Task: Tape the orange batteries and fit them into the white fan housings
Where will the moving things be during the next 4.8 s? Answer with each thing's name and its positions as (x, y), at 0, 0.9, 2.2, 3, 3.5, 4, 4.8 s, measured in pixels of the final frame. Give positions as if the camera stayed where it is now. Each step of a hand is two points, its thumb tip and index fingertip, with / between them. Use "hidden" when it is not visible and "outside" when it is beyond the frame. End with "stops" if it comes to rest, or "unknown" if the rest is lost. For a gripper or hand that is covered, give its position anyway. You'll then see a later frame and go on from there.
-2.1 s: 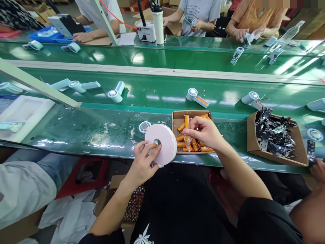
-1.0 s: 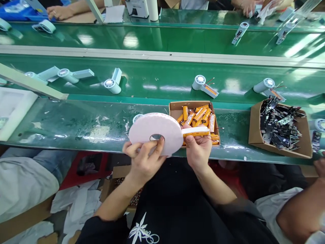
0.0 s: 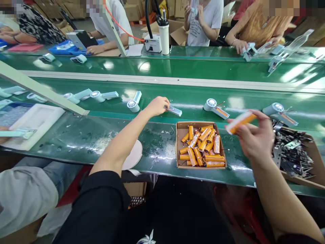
white tape roll: (132, 155) (132, 155) (132, 155) (132, 155) (126, 157) (113, 165) (119, 150)
orange battery: (241, 123) hidden hidden hidden hidden hidden (232, 125)
white fan housing: (172, 110) (181, 113) hidden (197, 113) (199, 112) (201, 116) (225, 122)
white fan housing: (135, 102) (135, 102) (122, 104) (147, 140) stops
white fan housing: (104, 96) (104, 96) hidden (150, 105) (159, 128) stops
left hand: (165, 113)/(166, 114) (182, 106)/(182, 106) (130, 113)/(133, 112) (150, 111)/(151, 105) (135, 156)/(134, 144) (109, 183)/(115, 165) (134, 162)/(125, 156)
right hand: (236, 127)/(246, 115) (183, 115)/(180, 113) unknown

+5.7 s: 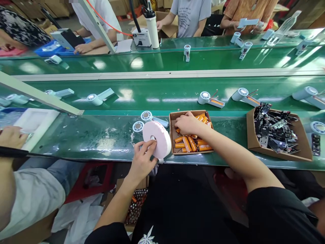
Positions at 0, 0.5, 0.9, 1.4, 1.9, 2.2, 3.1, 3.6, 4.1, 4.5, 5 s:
white tape roll: (156, 140) (149, 142) (150, 143) (153, 154) (111, 151) (111, 151) (111, 151) (111, 151) (111, 151) (117, 152) (126, 151)
orange battery: hidden (176, 119) (167, 142) (193, 122) (208, 124) (238, 134) (183, 95) (181, 100) (184, 102) (188, 105) (186, 106)
white fan housing: (139, 127) (139, 127) (139, 127) (139, 127) (139, 127) (146, 127) (174, 100) (177, 100) (177, 98) (182, 100) (178, 102)
left hand: (153, 152)/(158, 143) (147, 155)/(151, 145) (144, 155)/(153, 146) (156, 165)/(152, 155) (149, 137)/(149, 132) (142, 131)/(147, 130) (174, 100)/(175, 100) (180, 96)/(178, 96) (157, 109)/(158, 107) (115, 169)/(119, 150) (123, 161)/(127, 157)
right hand: (180, 130)/(179, 131) (176, 121)/(170, 109) (169, 151)/(168, 135) (190, 126)/(197, 113) (206, 129)/(210, 113) (236, 135)/(238, 126) (182, 96)/(182, 91) (181, 104)/(180, 98) (181, 104)/(182, 106) (179, 98)/(177, 98) (138, 191)/(144, 191)

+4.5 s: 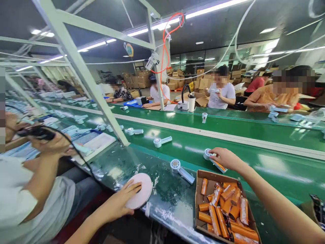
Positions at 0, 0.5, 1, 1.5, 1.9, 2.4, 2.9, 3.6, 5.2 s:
white tape roll: (138, 190) (157, 195) (158, 182) (179, 201) (181, 201) (182, 197) (156, 192) (157, 197) (157, 197)
orange battery: (218, 165) (224, 171) stops
orange battery: hidden hidden hidden (217, 194) (211, 202) (224, 205) (258, 207) (224, 156) (215, 158)
white fan housing: (213, 159) (218, 167) stops
white fan housing: (181, 171) (181, 171) (181, 171) (181, 171) (181, 171) (181, 171) (181, 171) (206, 158) (209, 155)
white fan housing: (134, 131) (134, 131) (134, 131) (134, 131) (134, 131) (134, 131) (134, 131) (134, 131) (158, 136)
left hand: (128, 212)/(140, 189) (149, 205)/(156, 201) (163, 201)/(161, 187) (167, 212)/(181, 205) (173, 212)/(187, 207) (182, 215)/(191, 204) (158, 201)/(164, 185) (201, 155)/(201, 155) (158, 144)/(157, 142)
right hand: (209, 155)/(206, 153) outside (206, 187)/(202, 187) (218, 197)/(218, 187) (210, 214)/(207, 202) (220, 205)/(218, 193) (257, 209)/(274, 205) (220, 157)/(223, 150) (214, 161)/(212, 161)

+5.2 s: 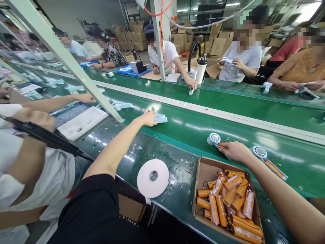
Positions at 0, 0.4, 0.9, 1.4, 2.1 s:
white tape roll: (153, 178) (153, 178) (142, 183) (155, 185) (177, 188)
orange battery: (222, 146) (230, 154) (257, 181) stops
white fan housing: (216, 142) (219, 143) (249, 173) stops
white fan housing: (159, 121) (179, 162) (175, 160) stops
white fan housing: (155, 115) (176, 151) stops
left hand: (156, 124)/(155, 121) (172, 164)/(175, 156) (138, 203)/(145, 192) unknown
right hand: (219, 147)/(216, 146) (222, 149)/(219, 146) (224, 181)/(220, 167) (186, 226)/(184, 214) (243, 185)/(240, 169)

